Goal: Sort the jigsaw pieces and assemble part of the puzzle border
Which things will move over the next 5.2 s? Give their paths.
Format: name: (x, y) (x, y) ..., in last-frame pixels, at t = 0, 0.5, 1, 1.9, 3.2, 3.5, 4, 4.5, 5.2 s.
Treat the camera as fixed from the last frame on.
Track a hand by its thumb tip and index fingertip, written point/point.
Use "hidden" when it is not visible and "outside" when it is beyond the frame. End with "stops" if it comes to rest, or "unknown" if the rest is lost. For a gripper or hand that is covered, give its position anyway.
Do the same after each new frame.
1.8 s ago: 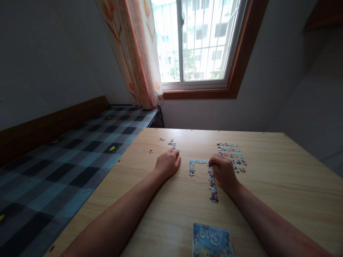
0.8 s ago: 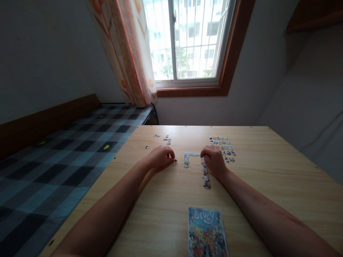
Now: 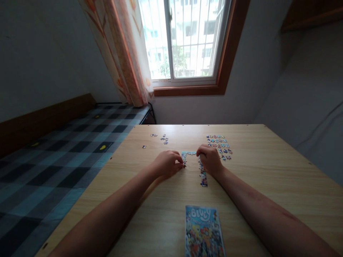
left hand: (183, 165)/(182, 166) (182, 163)/(186, 160) (183, 166)/(187, 164) (182, 161)/(184, 156) (172, 149)/(172, 159) (172, 151)/(169, 160) (170, 148)/(168, 158) (172, 155)/(171, 161) (168, 162)/(172, 163)
right hand: (203, 155)/(198, 158) (194, 158)/(188, 162) (186, 167)/(184, 171) (193, 153)/(191, 155) (198, 151)/(207, 159) (200, 152)/(207, 159) (205, 156)/(201, 157) (202, 161)/(200, 164) (199, 163)/(198, 167)

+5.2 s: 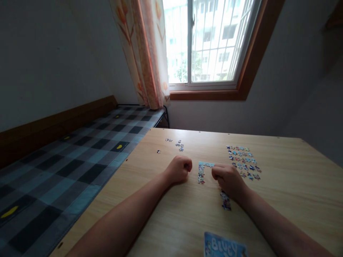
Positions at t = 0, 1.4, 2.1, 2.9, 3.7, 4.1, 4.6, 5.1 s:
small jigsaw edge piece: (170, 141) (170, 140) (175, 153) (184, 176) (183, 178) (184, 185) (185, 184) (188, 185)
left hand: (183, 170)/(188, 173) (171, 147)/(169, 140) (178, 166)/(178, 167) (178, 177)/(187, 169) (181, 177)/(186, 175) (185, 176)/(183, 180) (182, 184)/(187, 179) (187, 185)/(188, 180)
right hand: (220, 177)/(219, 181) (224, 169)/(219, 173) (226, 167)/(220, 169) (229, 167)/(223, 168) (232, 182)/(225, 184) (236, 182)/(228, 183) (231, 185)/(224, 189) (224, 184)/(218, 191)

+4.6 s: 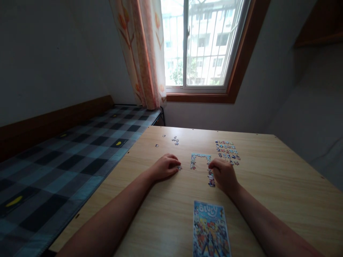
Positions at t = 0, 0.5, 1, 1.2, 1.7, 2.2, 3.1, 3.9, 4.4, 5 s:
small jigsaw edge piece: (180, 168) (182, 168) (182, 167) (182, 167) (184, 170) (185, 170) (190, 170) (194, 168) stops
left hand: (177, 170)/(182, 166) (181, 170)/(183, 167) (182, 169)/(183, 167) (182, 168)/(182, 167) (182, 169)/(188, 169) (184, 171)/(188, 171) (189, 170)/(190, 169) (194, 170)/(195, 168) (194, 170)/(194, 168) (189, 169)/(190, 168)
right hand: (216, 168)/(210, 171) (211, 168)/(206, 173) (209, 168)/(201, 169) (206, 170)/(196, 166) (205, 172)/(195, 167) (204, 172)/(195, 168) (204, 170)/(195, 167) (204, 171)/(195, 167) (207, 168)/(197, 162) (219, 160)/(212, 161)

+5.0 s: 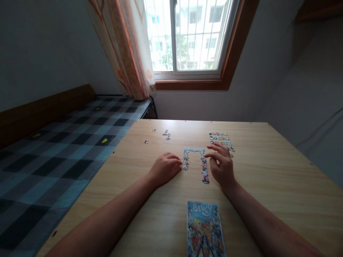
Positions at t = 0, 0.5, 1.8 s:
left hand: (182, 168)/(182, 167) (183, 166)/(188, 167) (164, 157)/(169, 158)

